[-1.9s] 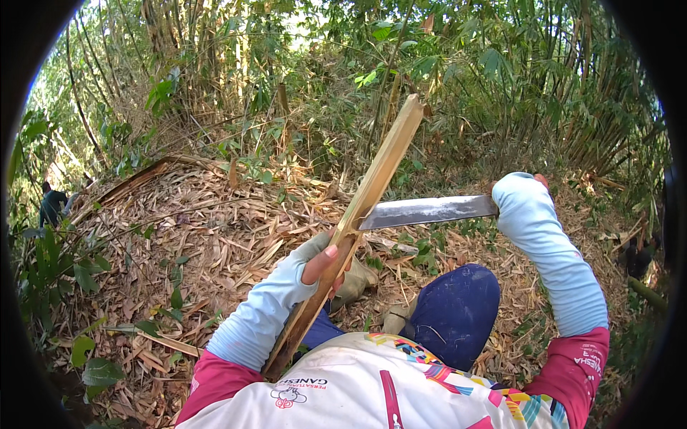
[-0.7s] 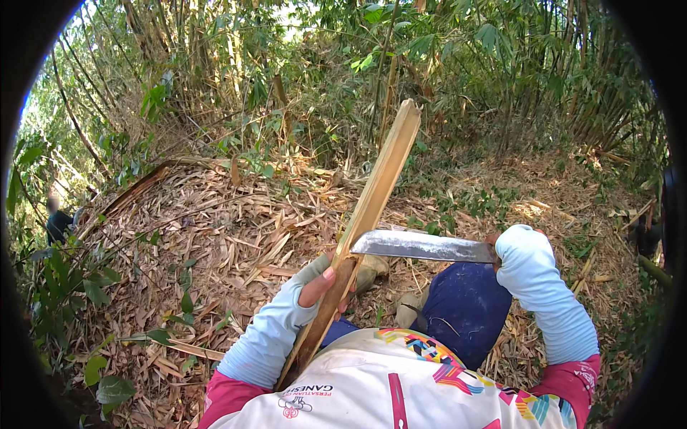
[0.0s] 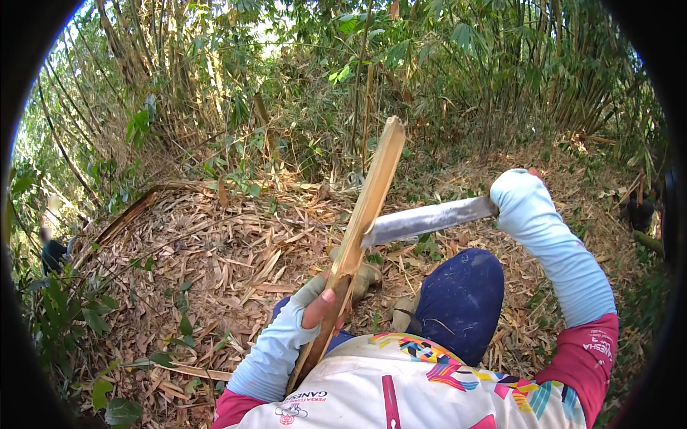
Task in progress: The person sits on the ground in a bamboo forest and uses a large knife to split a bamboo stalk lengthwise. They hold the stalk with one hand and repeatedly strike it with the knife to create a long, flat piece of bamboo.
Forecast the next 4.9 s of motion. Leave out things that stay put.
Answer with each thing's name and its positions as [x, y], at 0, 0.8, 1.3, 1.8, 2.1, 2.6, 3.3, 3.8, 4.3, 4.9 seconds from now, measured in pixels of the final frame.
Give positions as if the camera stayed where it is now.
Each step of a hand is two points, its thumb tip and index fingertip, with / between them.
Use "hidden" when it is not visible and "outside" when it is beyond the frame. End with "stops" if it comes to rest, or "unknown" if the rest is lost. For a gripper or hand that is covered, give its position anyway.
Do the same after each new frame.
split bamboo stalk: [350, 252] [355, 259] [371, 264] [362, 258] [354, 260] [340, 261] [340, 258] [344, 252] [347, 254] [348, 256]
large steel machete: [440, 216] [444, 255] [456, 233] [546, 143] [499, 178] [375, 256] [306, 294] [325, 259] [463, 178] [318, 287]
left hand: [332, 291]/[344, 279] [335, 289]/[352, 282] [348, 304]/[358, 291] [336, 302]/[351, 293] [328, 290]/[348, 291] [312, 282]/[345, 283] [296, 297]/[346, 288] [318, 296]/[341, 291] [314, 296]/[338, 290] [318, 304]/[340, 291]
right hand: [506, 213]/[503, 207] [507, 265]/[504, 252] [521, 239]/[516, 231] [571, 188]/[570, 187] [508, 245]/[515, 236] [437, 277]/[432, 258] [381, 289]/[374, 275] [404, 249]/[398, 237] [449, 195]/[452, 186] [391, 271]/[391, 264]

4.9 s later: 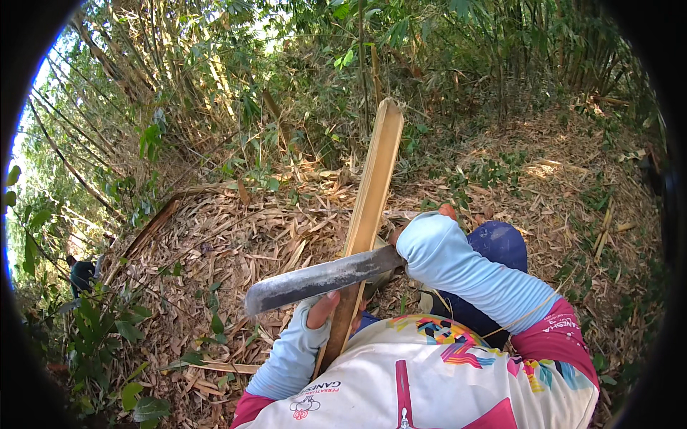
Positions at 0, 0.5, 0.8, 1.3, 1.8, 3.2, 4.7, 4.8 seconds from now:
split bamboo stalk: [361, 240] [391, 241] [368, 242] [354, 242] [349, 247] [365, 245] [350, 242] [360, 252]
large steel machete: [335, 275] [479, 86] [475, 152] [342, 255] [318, 289] [343, 234] [334, 245] [388, 115]
left hand: [333, 291]/[357, 277] [346, 302]/[370, 292] [334, 286]/[362, 281] [325, 275]/[363, 272] [297, 306]/[358, 282] [333, 289]/[363, 284] [358, 303]/[353, 274] [363, 321]/[359, 290]
right hand: [407, 252]/[407, 244] [497, 136]/[497, 132] [470, 180]/[475, 171] [415, 255]/[403, 240] [391, 279]/[385, 264] [419, 245]/[412, 228] [413, 217]/[411, 213] [449, 158]/[445, 159]

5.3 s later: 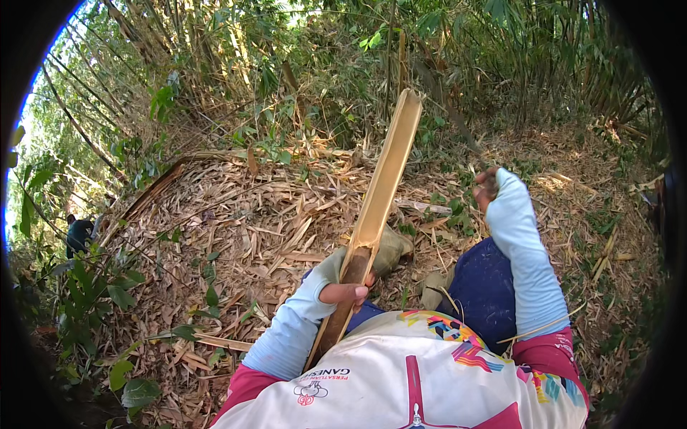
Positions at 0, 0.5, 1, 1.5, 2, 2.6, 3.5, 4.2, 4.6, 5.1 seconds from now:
split bamboo stalk: [368, 230] [374, 230] [377, 230] [420, 242] [379, 227] [374, 232] [385, 227] [368, 224] [368, 224] [363, 224]
large steel machete: [456, 120] [334, 255] [339, 245] [499, 93] [512, 145] [337, 258] [357, 222] [525, 127] [536, 147] [524, 139]
left hand: [366, 291]/[369, 260] [373, 295]/[373, 261] [382, 303]/[377, 260] [383, 336]/[383, 288] [365, 305]/[371, 273] [371, 300]/[373, 264] [382, 306]/[375, 267] [356, 313]/[364, 274] [353, 302]/[373, 256] [334, 257]/[372, 251]
right hand: [482, 194]/[484, 183] [416, 257]/[411, 252] [420, 234]/[418, 223] [523, 137]/[519, 135] [501, 181]/[505, 174] [419, 267]/[412, 252] [436, 225]/[436, 211] [542, 173]/[539, 175] [533, 209]/[541, 201] [520, 200]/[527, 179]

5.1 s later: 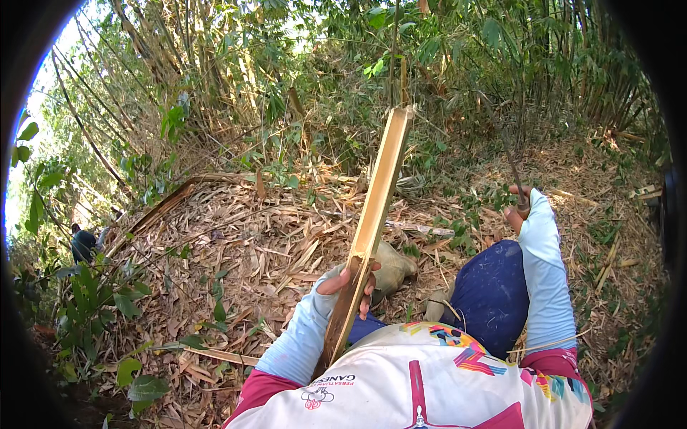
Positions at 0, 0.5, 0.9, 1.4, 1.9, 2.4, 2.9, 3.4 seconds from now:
split bamboo stalk: [366, 240] [369, 244] [378, 252] [383, 255] [388, 253] [381, 255] [386, 253] [391, 248]
large steel machete: [509, 156] [470, 156] [423, 184] [349, 267] [338, 276] [368, 202] [366, 196] [405, 167]
left hand: [340, 270]/[375, 265] [344, 270]/[382, 266] [358, 290]/[383, 266] [380, 291]/[385, 278] [388, 286]/[385, 289] [383, 280]/[378, 280] [387, 289]/[385, 283] [384, 289]/[383, 281]
right hand: [509, 211]/[514, 191] [492, 224]/[499, 205] [466, 240]/[470, 223] [423, 278]/[417, 269] [417, 281]/[411, 272] [432, 237]/[429, 231] [439, 223]/[439, 218] [461, 221]/[459, 212]

